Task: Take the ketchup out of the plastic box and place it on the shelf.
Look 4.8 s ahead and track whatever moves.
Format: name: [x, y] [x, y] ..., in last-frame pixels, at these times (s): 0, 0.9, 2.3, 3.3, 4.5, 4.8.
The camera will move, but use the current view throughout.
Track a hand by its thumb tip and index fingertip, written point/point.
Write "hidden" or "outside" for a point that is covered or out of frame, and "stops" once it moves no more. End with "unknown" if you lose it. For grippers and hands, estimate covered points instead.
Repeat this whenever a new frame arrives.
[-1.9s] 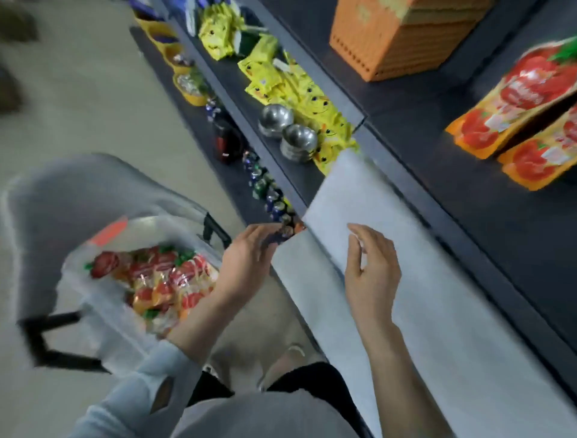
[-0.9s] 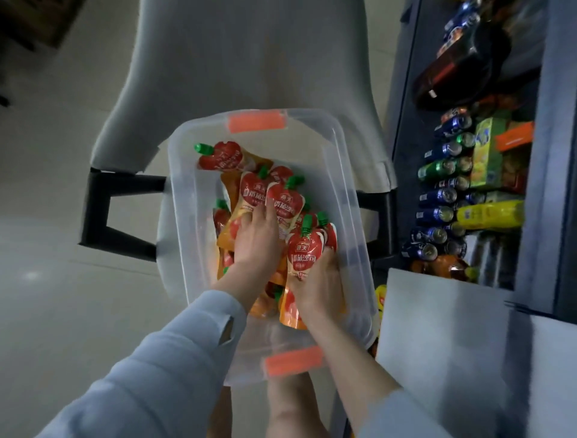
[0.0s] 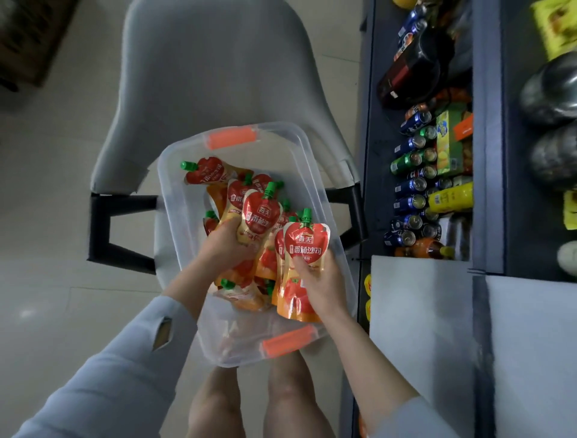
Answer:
red ketchup pouch with green cap: [302, 269] outside hidden hidden hidden hidden
red ketchup pouch with green cap: [251, 230] outside hidden hidden outside outside
left hand: [261, 246]/[250, 224] outside unknown

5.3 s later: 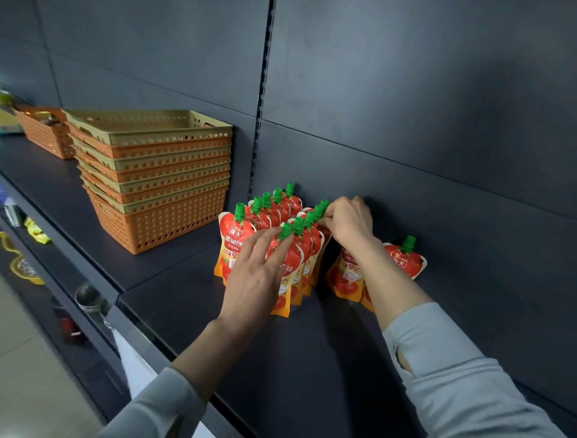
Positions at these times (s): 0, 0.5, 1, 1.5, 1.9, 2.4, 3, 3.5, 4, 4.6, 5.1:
left hand: [280, 269]/[286, 238] [276, 266]/[286, 239] [260, 277]/[266, 249] outside outside outside outside outside outside outside outside
right hand: [317, 218]/[328, 218] [316, 232]/[317, 231] [327, 242]/[331, 226] outside outside outside outside outside outside outside outside

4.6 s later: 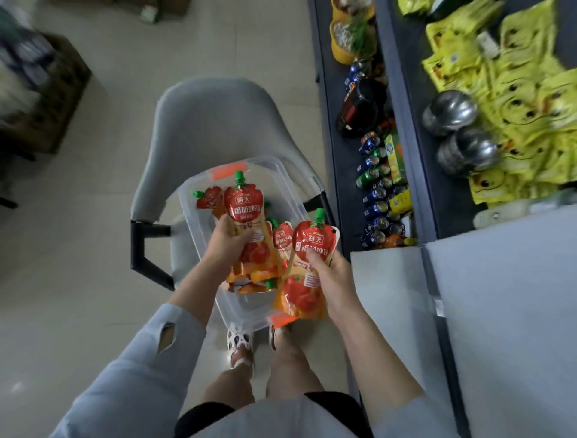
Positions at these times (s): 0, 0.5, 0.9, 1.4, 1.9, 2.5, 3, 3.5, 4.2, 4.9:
red ketchup pouch with green cap: [307, 268] [516, 353] outside outside outside hidden hidden hidden hidden hidden
red ketchup pouch with green cap: [248, 226] [449, 292] outside hidden hidden hidden hidden hidden hidden hidden
left hand: [253, 229]/[245, 218] [435, 266]/[433, 257] outside outside outside outside outside outside outside [300, 299]/[302, 279]
right hand: [304, 249]/[306, 247] [540, 339]/[534, 329] unknown

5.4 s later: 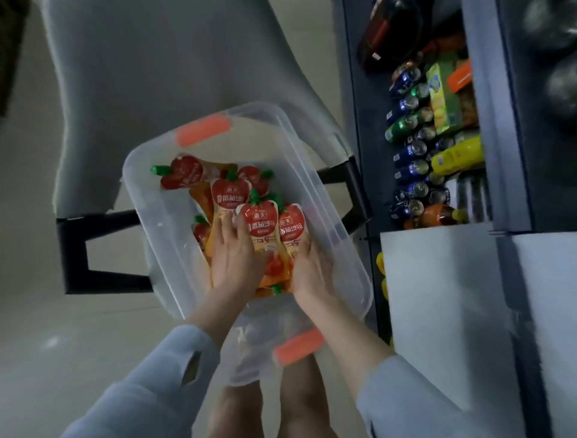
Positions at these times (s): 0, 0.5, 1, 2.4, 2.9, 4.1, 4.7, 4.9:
red ketchup pouch with green cap: [293, 237] [285, 246] [297, 266] hidden hidden hidden hidden hidden
red ketchup pouch with green cap: [263, 239] [248, 239] [246, 243] hidden hidden hidden hidden hidden
left hand: [271, 245]/[235, 208] [256, 246]/[227, 219] [258, 242]/[241, 221] unknown
right hand: [295, 259]/[311, 228] [272, 259]/[290, 248] [282, 287]/[294, 253] unknown

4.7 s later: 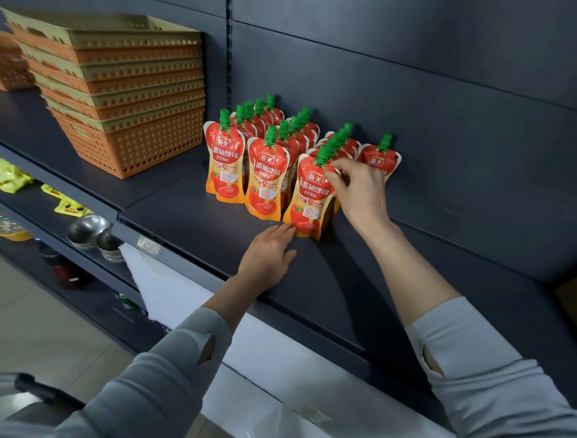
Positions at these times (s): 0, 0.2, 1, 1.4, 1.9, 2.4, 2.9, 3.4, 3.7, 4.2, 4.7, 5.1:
red ketchup pouch with green cap: outside outside outside outside outside outside outside outside outside [76, 316] [246, 228] [293, 215]
red ketchup pouch with green cap: hidden hidden hidden outside outside outside outside outside outside [117, 317] [332, 229] [380, 206]
left hand: [294, 248]/[293, 221] [293, 248]/[294, 222] [33, 390]/[55, 366] outside outside outside outside outside outside [8, 334]/[20, 330] [233, 226]/[237, 217] [294, 210]/[292, 197]
right hand: [328, 170]/[329, 165] [326, 174]/[330, 164] [131, 337]/[136, 323] outside outside outside outside outside outside [95, 290]/[102, 288] [334, 202]/[338, 199] [387, 187]/[392, 189]

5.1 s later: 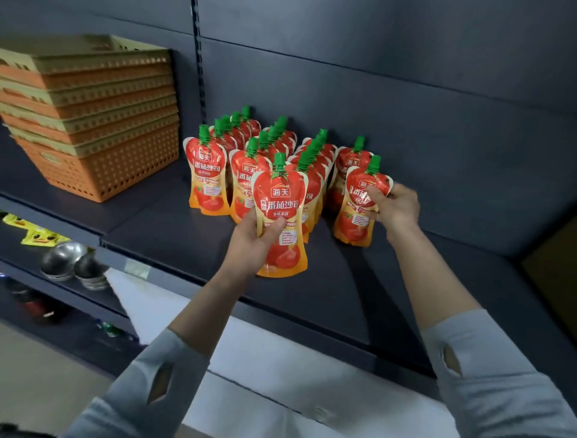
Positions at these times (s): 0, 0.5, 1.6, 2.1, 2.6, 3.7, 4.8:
red ketchup pouch with green cap: [280, 221] [283, 221] [362, 234] [353, 199] [352, 195] hidden hidden
red ketchup pouch with green cap: [361, 204] [349, 187] [358, 168] [358, 168] [358, 168] hidden hidden
left hand: [283, 217]/[279, 205] [285, 219]/[279, 204] [349, 254]/[335, 230] [351, 254]/[337, 221] [348, 250]/[337, 218] outside outside
right hand: [365, 186]/[370, 187] [354, 170]/[358, 170] [371, 200]/[370, 208] [368, 176]/[367, 174] [364, 177]/[366, 169] outside outside

